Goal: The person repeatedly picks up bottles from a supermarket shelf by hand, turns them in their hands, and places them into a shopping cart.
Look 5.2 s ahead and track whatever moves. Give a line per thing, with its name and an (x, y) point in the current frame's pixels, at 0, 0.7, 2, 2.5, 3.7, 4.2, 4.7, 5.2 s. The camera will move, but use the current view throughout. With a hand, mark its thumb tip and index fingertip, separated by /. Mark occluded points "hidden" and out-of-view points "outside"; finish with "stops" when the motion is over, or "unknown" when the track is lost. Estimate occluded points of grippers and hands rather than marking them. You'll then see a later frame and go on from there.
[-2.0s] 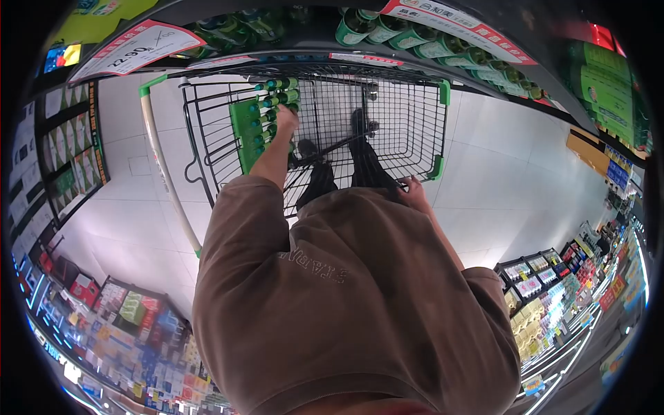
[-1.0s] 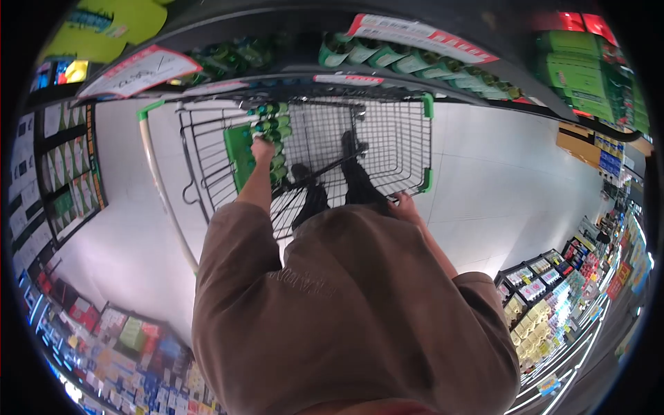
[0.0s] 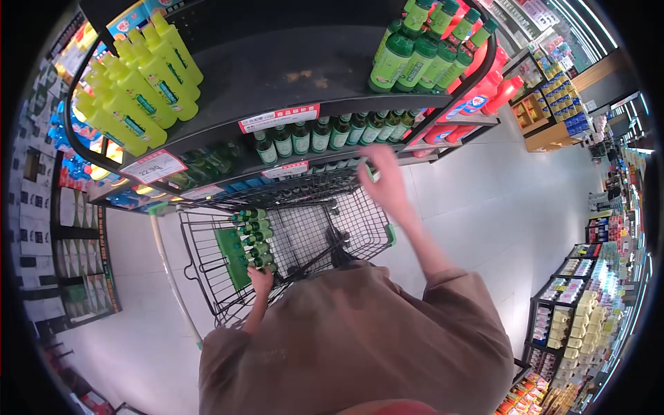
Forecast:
green glass bottle with light green label: (392, 58) (390, 55) (277, 184) (264, 204) (298, 264) (272, 256) (270, 249) (266, 247)
left hand: (266, 268)/(252, 267) (271, 272)/(268, 270) (244, 229)/(287, 212) (237, 237)/(277, 229) (285, 273)/(285, 277) (272, 260)/(269, 260) (269, 253)/(265, 250) (262, 250)/(257, 248)
right hand: (365, 165)/(364, 155) (402, 14)/(420, 13) (273, 226)/(240, 257) (294, 180)/(258, 208) (297, 275)/(284, 263) (360, 264)/(364, 259) stops

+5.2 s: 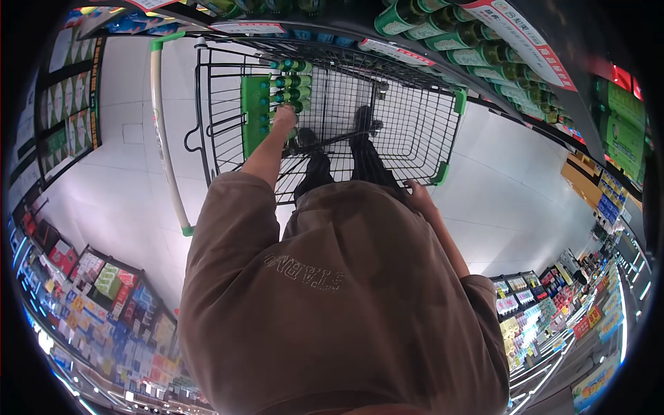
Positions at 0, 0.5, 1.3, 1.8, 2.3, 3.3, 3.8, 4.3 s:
left hand: (292, 113)/(285, 108) (284, 109)/(272, 108) (284, 110)/(278, 112) (283, 109)/(273, 110) (285, 121)/(265, 115) (298, 165)/(293, 165) (293, 167)/(293, 166) (347, 167)/(352, 162)

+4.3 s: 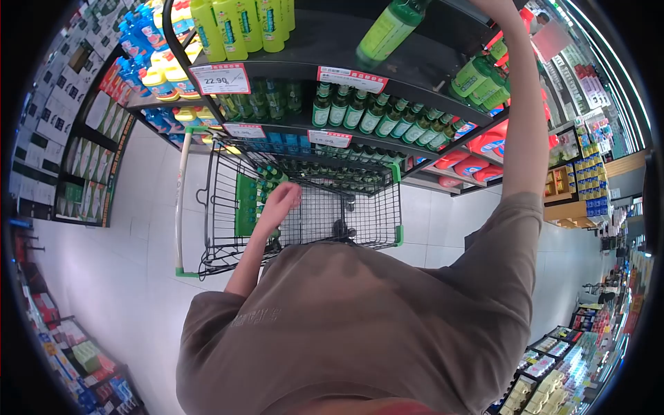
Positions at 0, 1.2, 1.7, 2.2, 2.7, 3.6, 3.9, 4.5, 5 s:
green glass bottle with light green label: (392, 29) (339, 166) (299, 184) (299, 198) (298, 230) (277, 221) (279, 220) (273, 218) (267, 230)
left hand: (295, 188)/(299, 190) (325, 193)/(341, 184) (281, 173)/(311, 208) (263, 182)/(271, 186) (296, 228)/(289, 226) (279, 221)/(273, 221) (279, 220)/(274, 219) (271, 216)/(265, 214) (266, 233)/(255, 227)
right hand: outside (345, 66)/(344, 98) (287, 127)/(272, 129) (295, 208)/(297, 199) (298, 239)/(293, 224) (361, 257)/(363, 250) (363, 256)/(363, 250) (361, 256)/(362, 250) (354, 260)/(358, 251)

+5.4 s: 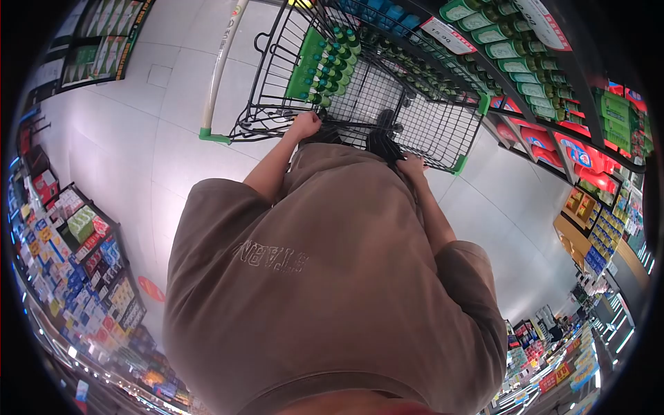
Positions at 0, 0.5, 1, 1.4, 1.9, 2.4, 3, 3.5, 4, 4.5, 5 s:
green glass bottle with light green label: (320, 102) (320, 102) (321, 96) (321, 96) (327, 96) (393, 111) (488, 137) (517, 168) (526, 169) (526, 141) (547, 135)
left hand: (319, 121)/(316, 120) (311, 100)/(309, 89) (309, 97)/(308, 95) (314, 96)/(312, 97) (323, 97)/(323, 95) (389, 110)/(388, 98) (532, 104)/(517, 87) (545, 116)/(538, 94) (556, 108)/(546, 96) (552, 103)/(543, 75) (588, 79)/(581, 93)
right hand: (397, 163)/(402, 155) (396, 169)/(405, 155) (394, 170)/(406, 156) (395, 169)/(406, 156) (400, 168)/(405, 157) (416, 134)/(415, 123) (457, 138)/(461, 108) (532, 161)/(494, 174) (528, 150)/(502, 190) (506, 154)/(507, 128) (509, 157)/(513, 122)

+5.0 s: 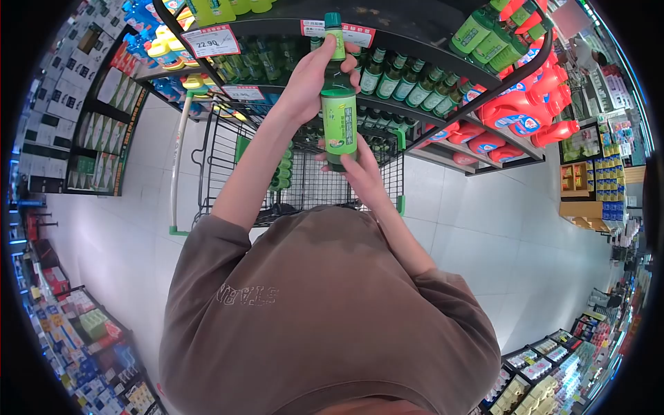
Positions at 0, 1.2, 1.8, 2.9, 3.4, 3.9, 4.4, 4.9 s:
green glass bottle with light green label: (338, 112) outside (461, 11) (463, 13) stops
left hand: (329, 38)/(353, 53) outside (468, 6)/outside (452, 26)/(457, 10) outside (241, 160)/(241, 163) (270, 133)/(262, 128) (277, 135)/(273, 133)
right hand: (339, 156)/(337, 127) (395, 150)/(416, 123) (393, 150)/(400, 130) (377, 153)/(377, 139) (364, 164)/(362, 154) (350, 211)/(353, 209) (361, 219)/(364, 213) (364, 228)/(367, 225)

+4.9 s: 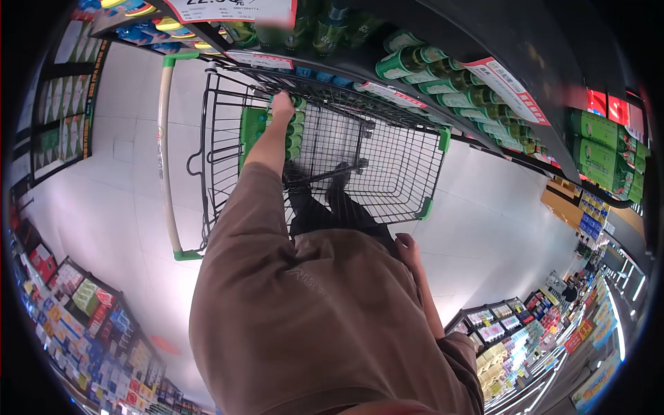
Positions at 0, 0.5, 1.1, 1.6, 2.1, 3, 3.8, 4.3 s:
green glass bottle with light green label: (296, 103) (301, 104) (382, 216) (457, 280) (469, 281) (568, 271) (614, 172) (612, 181)
left hand: (293, 101)/(287, 97) (308, 105)/(303, 98) (417, 245)/(411, 229) (509, 272)/(505, 213) (509, 264)/(517, 213) (569, 281)/(597, 248) (617, 177)/(628, 149) (613, 180)/(625, 149)
right hand: (396, 240)/(397, 234) (397, 234)/(397, 229) (376, 221)/(396, 182) (458, 312)/(433, 311) (471, 308)/(451, 312) (468, 243)/(507, 224) (453, 236)/(473, 219) (449, 238)/(466, 221)

